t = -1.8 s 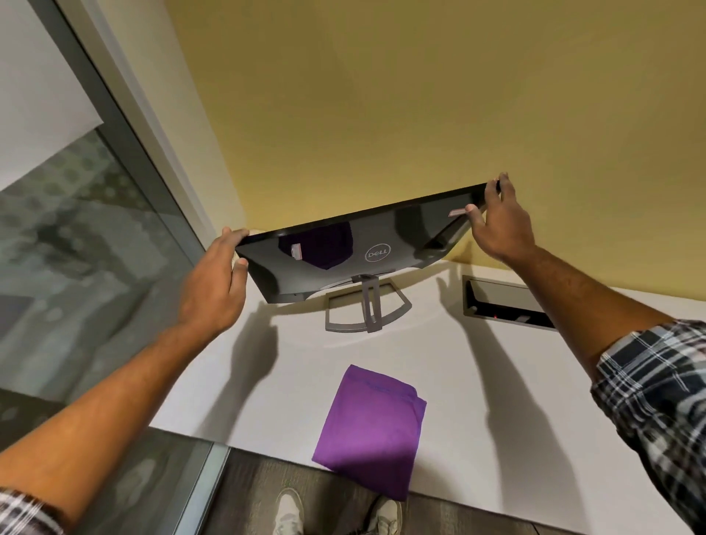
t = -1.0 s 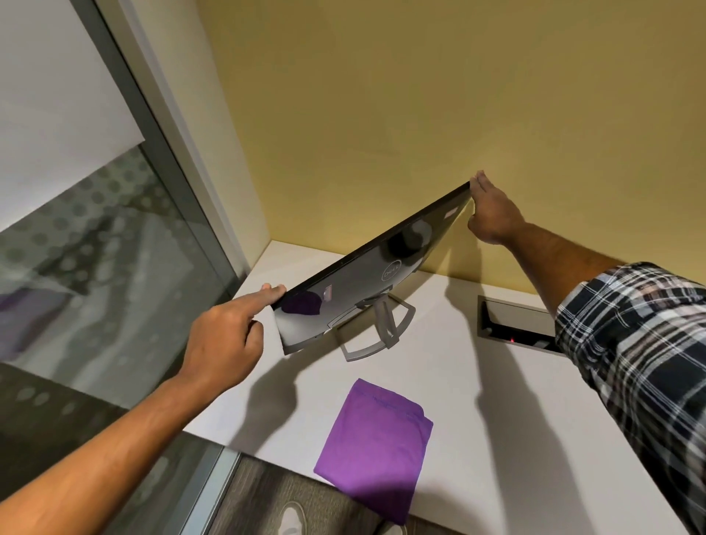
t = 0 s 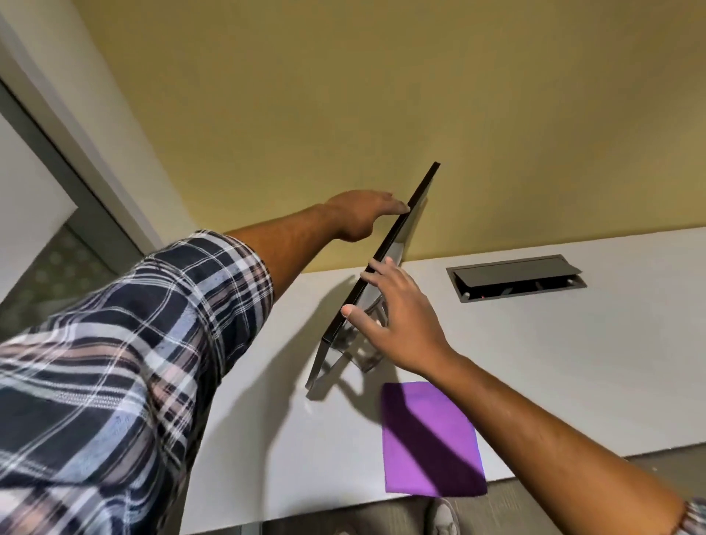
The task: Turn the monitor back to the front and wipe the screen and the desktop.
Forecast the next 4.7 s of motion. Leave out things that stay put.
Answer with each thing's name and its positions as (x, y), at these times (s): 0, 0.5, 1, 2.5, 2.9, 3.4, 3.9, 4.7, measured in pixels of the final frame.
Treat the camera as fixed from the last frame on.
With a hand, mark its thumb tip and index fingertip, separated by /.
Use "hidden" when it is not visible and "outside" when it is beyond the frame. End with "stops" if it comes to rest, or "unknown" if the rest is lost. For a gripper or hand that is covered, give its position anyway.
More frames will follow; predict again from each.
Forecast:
black Dell monitor: (377, 265) (380, 268) (381, 288) (400, 267) (372, 253) (363, 250) stops
left hand: (353, 216)/(407, 206) (364, 209)/(420, 210) (366, 213)/(418, 207) (344, 215)/(361, 191) (328, 218)/(339, 194) (320, 229)/(331, 194) (313, 229)/(330, 189) (392, 426)/(388, 398)
right hand: (347, 302)/(362, 270) (327, 325)/(351, 282) (374, 341)/(376, 292) (501, 242)/(486, 222) (479, 202)/(472, 194) (464, 184)/(459, 178) (468, 185)/(462, 183) (461, 382)/(463, 388)

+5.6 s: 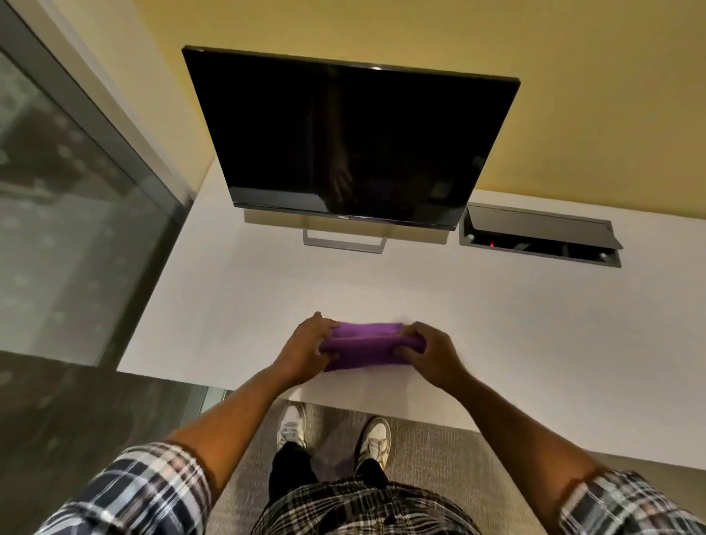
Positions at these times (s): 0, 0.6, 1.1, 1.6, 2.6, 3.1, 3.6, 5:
purple cleaning cloth: (370, 345) (370, 292) (338, 192) (195, 36) (384, 79) (519, 95) (417, 261) (305, 251)
left hand: (338, 351)/(337, 347) (341, 278)/(319, 290) (278, 173)/(328, 188) (159, 61)/(164, 33) (209, 93)/(204, 36) (214, 94)/(201, 33) (265, 151)/(268, 93) (267, 276)/(262, 248)
right hand: (397, 351)/(400, 342) (399, 274)/(404, 263) (314, 212)/(335, 172) (188, 45)/outside (382, 80)/(371, 45) (537, 132)/(533, 74) (424, 261)/(418, 248) (304, 254)/(301, 236)

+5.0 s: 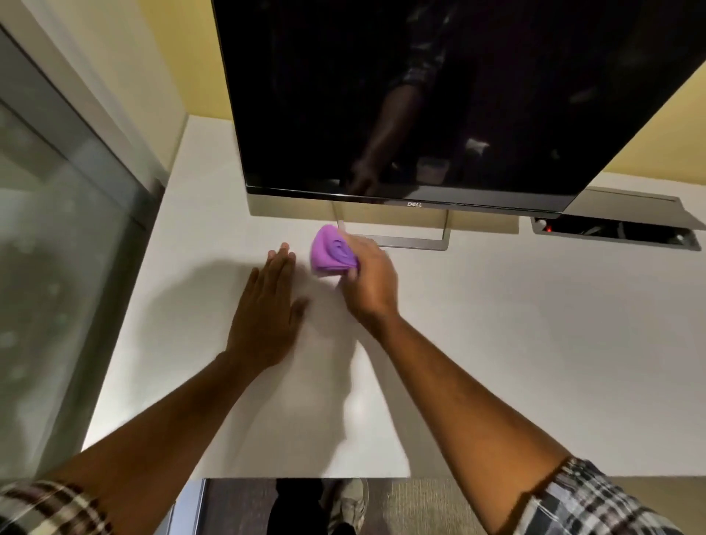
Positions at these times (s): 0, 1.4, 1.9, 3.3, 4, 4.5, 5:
purple cleaning cloth: (333, 253) (431, 251) (438, 245) (474, 360) (637, 353) (656, 327) (688, 313)
left hand: (303, 297)/(289, 255) (279, 315)/(266, 276) (279, 316)/(268, 277) (440, 310)/(424, 298) (592, 351)/(578, 340) (593, 344)/(615, 308) (624, 264)/(629, 291)
right hand: (355, 261)/(346, 235) (436, 257)/(444, 236) (434, 278)/(445, 240) (542, 358)/(542, 323) outside/(670, 288) (683, 359)/(699, 317) outside

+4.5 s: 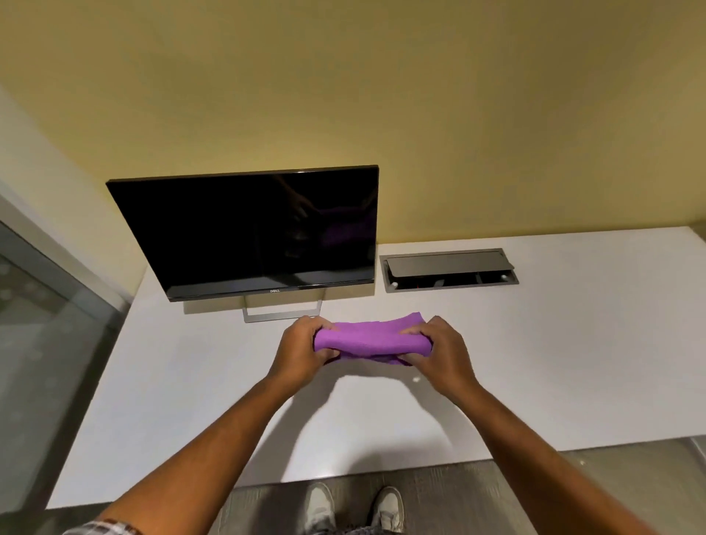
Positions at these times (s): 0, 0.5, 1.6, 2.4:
purple cleaning cloth: (373, 340) (387, 329) (425, 332) (420, 330)
left hand: (337, 355)/(338, 332) (355, 307)/(373, 322) (412, 331)/(399, 314) (421, 359)/(402, 316)
right hand: (398, 357)/(403, 330) (412, 349)/(409, 335) (435, 318)/(435, 306) (419, 351)/(423, 309)

